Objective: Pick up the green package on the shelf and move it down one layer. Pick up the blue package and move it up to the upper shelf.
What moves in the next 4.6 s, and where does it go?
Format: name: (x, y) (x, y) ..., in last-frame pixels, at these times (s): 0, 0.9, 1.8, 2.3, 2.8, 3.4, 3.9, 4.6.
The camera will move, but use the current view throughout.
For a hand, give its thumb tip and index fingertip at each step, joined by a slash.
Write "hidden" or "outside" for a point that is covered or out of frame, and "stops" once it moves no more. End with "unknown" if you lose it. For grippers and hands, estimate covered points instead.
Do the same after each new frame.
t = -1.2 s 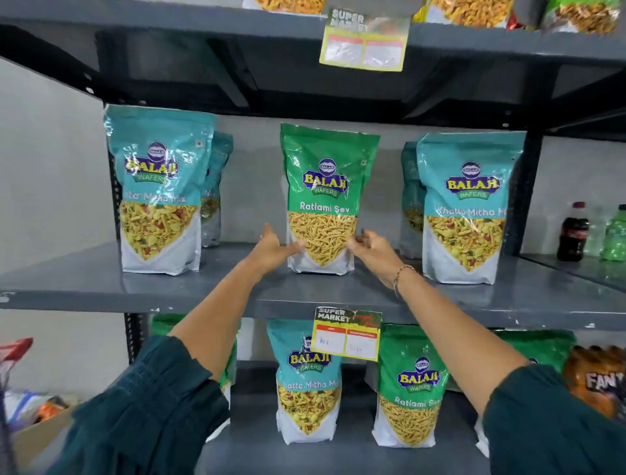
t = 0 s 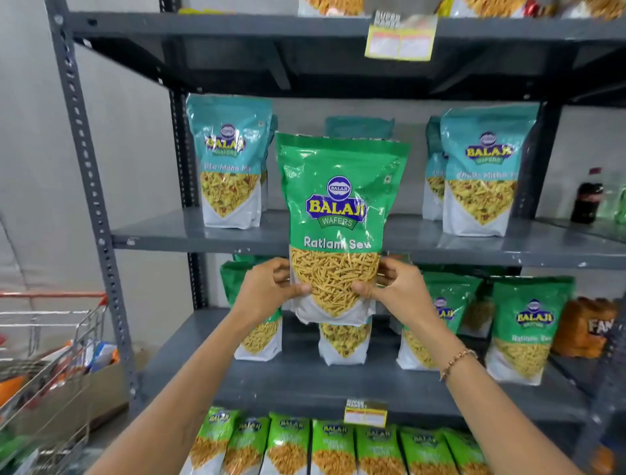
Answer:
green Balaji Ratlami Sev pouch: (336, 229) (287, 326) stops
blue Balaji Khatta Mitha Mix pouch: (344, 335) (344, 335) (344, 335) (344, 310) (360, 320) (396, 354) (394, 258) (362, 164)
left hand: (310, 291)/(302, 272) (274, 366)/(256, 353) (338, 378)/(330, 361) (334, 338)/(317, 333) (347, 338)/(341, 342) (365, 391)/(355, 377) (359, 316)/(349, 293) (343, 202)/(334, 189)
right hand: (350, 287)/(358, 263) (295, 366)/(306, 350) (358, 346)/(366, 341) (353, 345)/(367, 336) (363, 360)/(379, 354) (396, 416)/(413, 396) (403, 329)/(418, 310) (374, 211)/(381, 199)

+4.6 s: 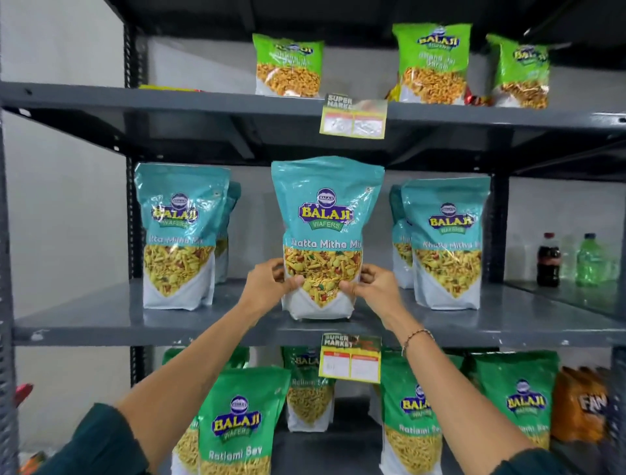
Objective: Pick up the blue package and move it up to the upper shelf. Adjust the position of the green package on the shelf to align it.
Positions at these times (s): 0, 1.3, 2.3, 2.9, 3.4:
green Balaji Ratlami Sev pouch: (238, 433) (238, 433) (238, 433) (252, 426) (310, 405)
blue Balaji Khatta Mitha Mix pouch: (324, 237) (325, 242) (316, 299) stops
left hand: (304, 279)/(294, 262) (313, 274)/(307, 271) outside outside (295, 460)/(287, 439)
right hand: (339, 288)/(346, 273) (339, 279)/(343, 273) outside outside/(278, 459) (326, 457)/(330, 437)

